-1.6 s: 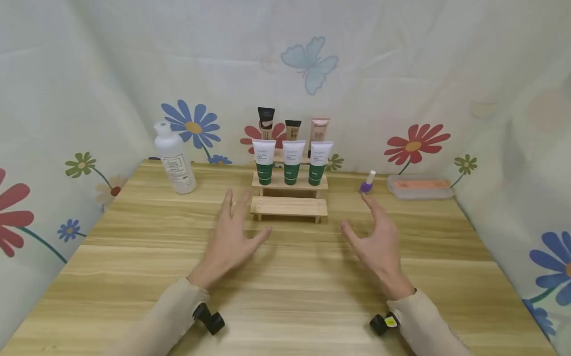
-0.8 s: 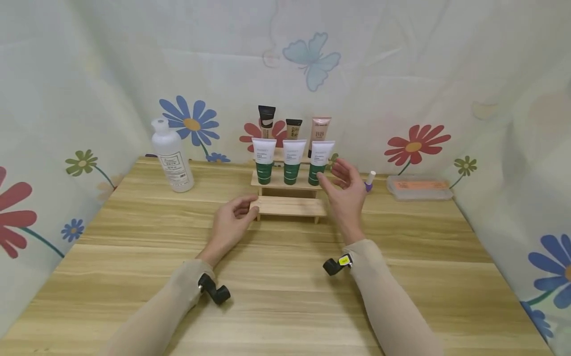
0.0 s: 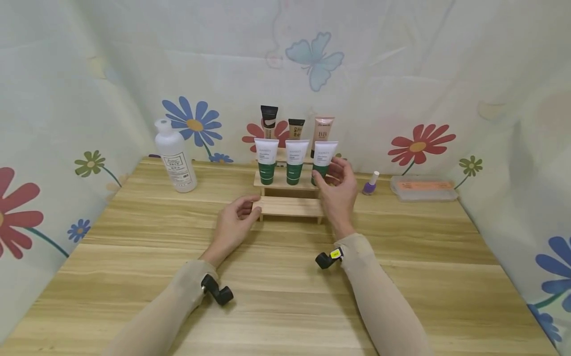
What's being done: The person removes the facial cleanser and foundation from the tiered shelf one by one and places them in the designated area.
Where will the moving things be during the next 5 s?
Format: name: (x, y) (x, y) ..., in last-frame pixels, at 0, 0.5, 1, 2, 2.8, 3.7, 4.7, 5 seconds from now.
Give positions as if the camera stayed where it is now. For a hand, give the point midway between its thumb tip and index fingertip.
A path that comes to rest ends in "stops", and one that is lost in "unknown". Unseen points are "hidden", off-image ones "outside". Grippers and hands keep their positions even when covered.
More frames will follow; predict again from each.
white and green cleanser tube: (322, 162) (331, 158) (375, 152) (454, 197) (446, 218) (442, 224) (442, 230) (442, 230)
right hand: (315, 165) (324, 161) (366, 156) (443, 197) (439, 220) (435, 222) (445, 204) (426, 192)

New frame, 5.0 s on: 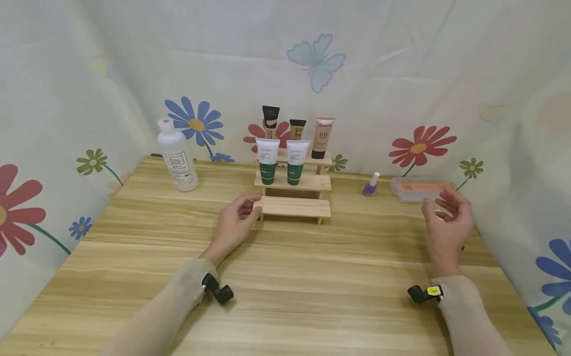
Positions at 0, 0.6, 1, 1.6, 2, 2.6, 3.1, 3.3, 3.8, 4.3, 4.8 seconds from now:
white and green cleanser tube: (296, 162) (296, 162) (296, 162) (296, 162) (296, 162) (296, 161) (296, 162) (299, 159) (318, 152) (355, 159) (382, 166)
right hand: (427, 193) (381, 174) (353, 167) (315, 164) (300, 163) (291, 162) (291, 162) (293, 160) (312, 155) (346, 161) (374, 168)

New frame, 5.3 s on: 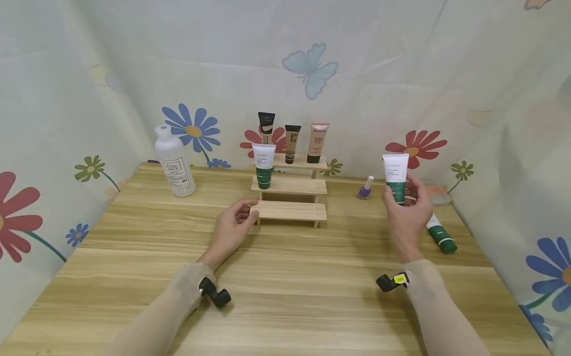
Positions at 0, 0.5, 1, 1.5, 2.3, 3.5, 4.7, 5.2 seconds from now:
white and green cleanser tube: (396, 178) (411, 192) (414, 208) (409, 216) (401, 223) (403, 228) stops
right hand: (388, 179) (402, 191) (404, 207) (401, 216) (393, 223) (394, 224) (363, 188) (315, 170)

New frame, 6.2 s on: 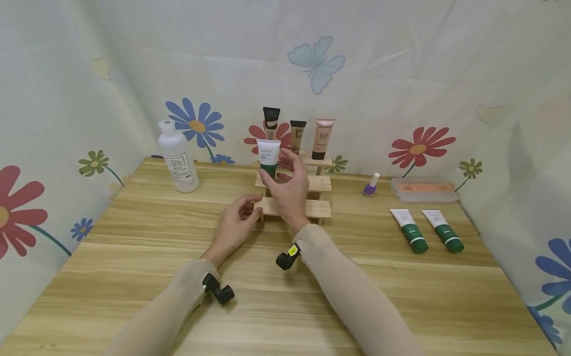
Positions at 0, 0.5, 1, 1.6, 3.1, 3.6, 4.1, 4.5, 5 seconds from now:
white and green cleanser tube: (269, 161) (268, 160) (271, 160) (304, 160) (373, 195) (375, 205) (374, 215) (372, 219) (373, 222)
right hand: (266, 160) (264, 160) (267, 159) (298, 159) (363, 192) (365, 201) (364, 210) (361, 214) (360, 216)

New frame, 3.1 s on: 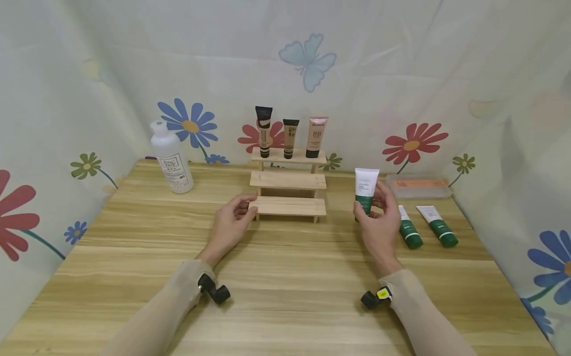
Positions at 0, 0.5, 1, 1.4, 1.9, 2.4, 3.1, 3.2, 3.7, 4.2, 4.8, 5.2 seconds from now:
white and green cleanser tube: (365, 192) (366, 202) (365, 212) (363, 216) (363, 219) (365, 225) (363, 216) stops
right hand: (357, 190) (359, 198) (359, 207) (355, 211) (355, 213) (359, 211) (364, 204) (364, 202) (351, 176) (328, 148) (312, 137) (308, 137)

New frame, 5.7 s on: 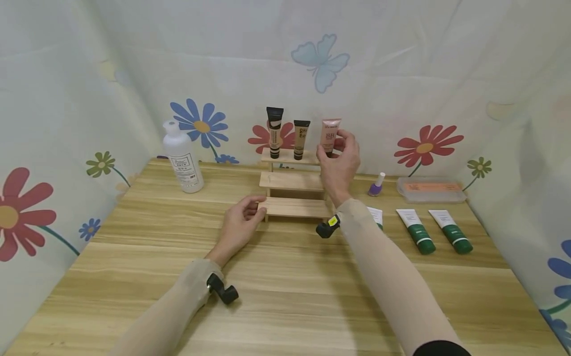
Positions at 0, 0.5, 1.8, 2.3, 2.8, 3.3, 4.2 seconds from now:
pink BB cream tube: (329, 137) (343, 139) (440, 166) (478, 196) (498, 234) (488, 250) (486, 269)
right hand: (321, 139) (335, 140) (426, 165) (465, 193) (486, 230) (477, 247) (478, 266)

